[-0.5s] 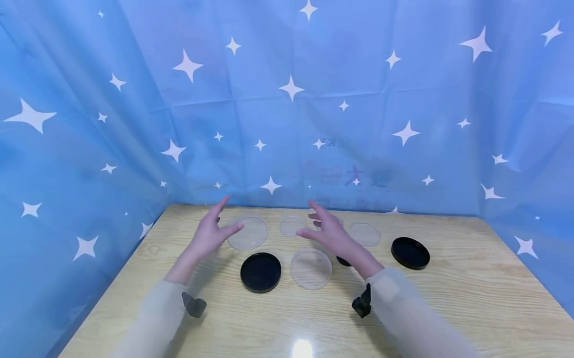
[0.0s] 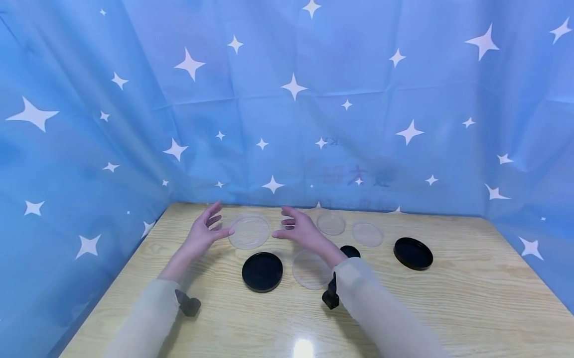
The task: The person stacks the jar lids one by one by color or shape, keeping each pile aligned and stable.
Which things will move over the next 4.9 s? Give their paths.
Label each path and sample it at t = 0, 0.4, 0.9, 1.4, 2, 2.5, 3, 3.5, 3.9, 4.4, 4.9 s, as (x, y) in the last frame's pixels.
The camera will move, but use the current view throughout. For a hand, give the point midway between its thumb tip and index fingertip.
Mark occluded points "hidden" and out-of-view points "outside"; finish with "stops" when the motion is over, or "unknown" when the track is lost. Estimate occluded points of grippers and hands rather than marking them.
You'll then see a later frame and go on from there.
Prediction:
large clear plastic lid: (249, 232) (249, 232) (249, 232) (247, 233) (246, 234) (246, 233) (246, 232) (247, 229) (256, 226) (273, 231) (292, 250)
left hand: (233, 216) (233, 221) (235, 225) (235, 230) (236, 234) (236, 234) (235, 231) (236, 230) (244, 228) (261, 232) (276, 252)
right hand: (284, 219) (278, 224) (272, 228) (273, 231) (272, 241) (272, 240) (270, 232) (271, 228) (280, 225) (299, 230) (320, 252)

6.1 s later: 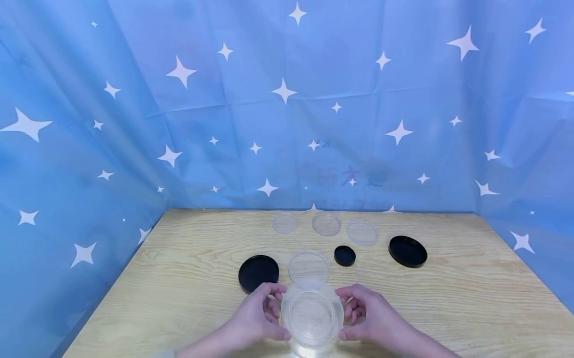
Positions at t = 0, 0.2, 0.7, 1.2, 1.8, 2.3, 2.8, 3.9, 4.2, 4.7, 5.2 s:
large clear plastic lid: (312, 314) (311, 319) (302, 325) stops
left hand: (294, 314) (293, 317) (284, 327) (282, 325) (282, 323) (291, 294) (299, 253) (302, 258) (302, 261) (302, 264) (302, 265)
right hand: (344, 315) (343, 318) (333, 325) (331, 325) (331, 322) (337, 299) (343, 273) (334, 273) stops

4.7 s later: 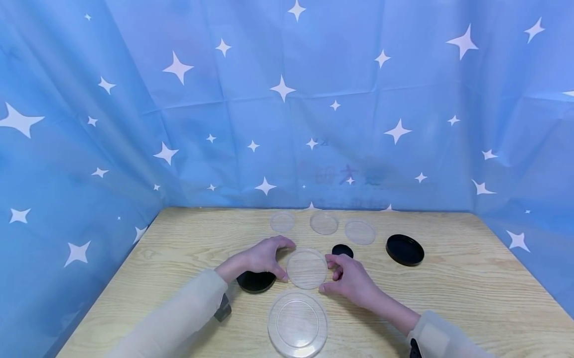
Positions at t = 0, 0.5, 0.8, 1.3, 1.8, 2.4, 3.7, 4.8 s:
medium clear plastic lid: (307, 268) (307, 269) (307, 269) (308, 268) (307, 262) (302, 287) (297, 319) (296, 322)
left hand: (299, 263) (300, 264) (300, 264) (300, 263) (298, 260) (292, 291) (283, 322) (289, 265)
right hand: (329, 273) (329, 272) (329, 272) (330, 269) (331, 264) (327, 290) (321, 318) (338, 255)

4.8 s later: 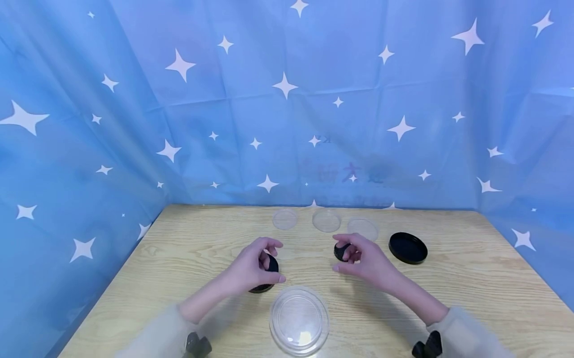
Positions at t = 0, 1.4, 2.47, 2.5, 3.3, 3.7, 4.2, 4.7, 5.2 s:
left hand: (291, 263) (338, 226) (360, 222) (359, 222) (360, 228) stops
right hand: (341, 253) (378, 216) (386, 220) (386, 221) (382, 225) (383, 226) stops

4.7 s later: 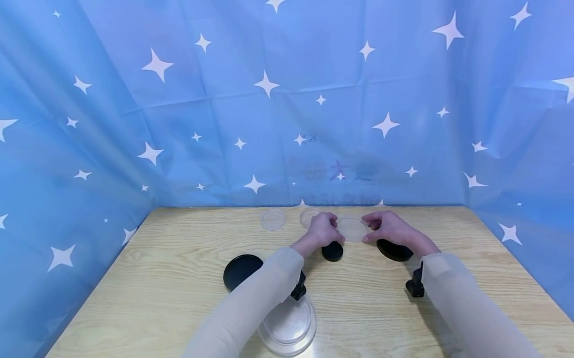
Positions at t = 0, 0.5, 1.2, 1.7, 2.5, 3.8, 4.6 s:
small frosted plastic lid: (352, 230) (353, 230) (354, 229) (353, 226) (344, 229) (290, 289) (285, 308)
left hand: (349, 229) (349, 229) (350, 226) (349, 225) (338, 230) (281, 289) (275, 311)
right hand: (370, 227) (370, 228) (372, 225) (372, 223) (363, 228) (311, 286) (303, 307)

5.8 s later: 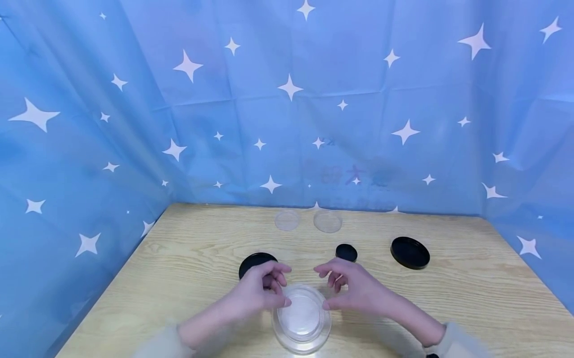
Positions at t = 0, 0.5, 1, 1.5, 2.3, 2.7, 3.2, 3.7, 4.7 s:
left hand: (297, 288) (315, 228) (321, 210) (325, 213) (326, 217) (326, 219) (328, 221) (329, 221) (331, 217)
right hand: (325, 287) (344, 228) (352, 212) (351, 215) (346, 219) (345, 221) (346, 222) (346, 222) (348, 217)

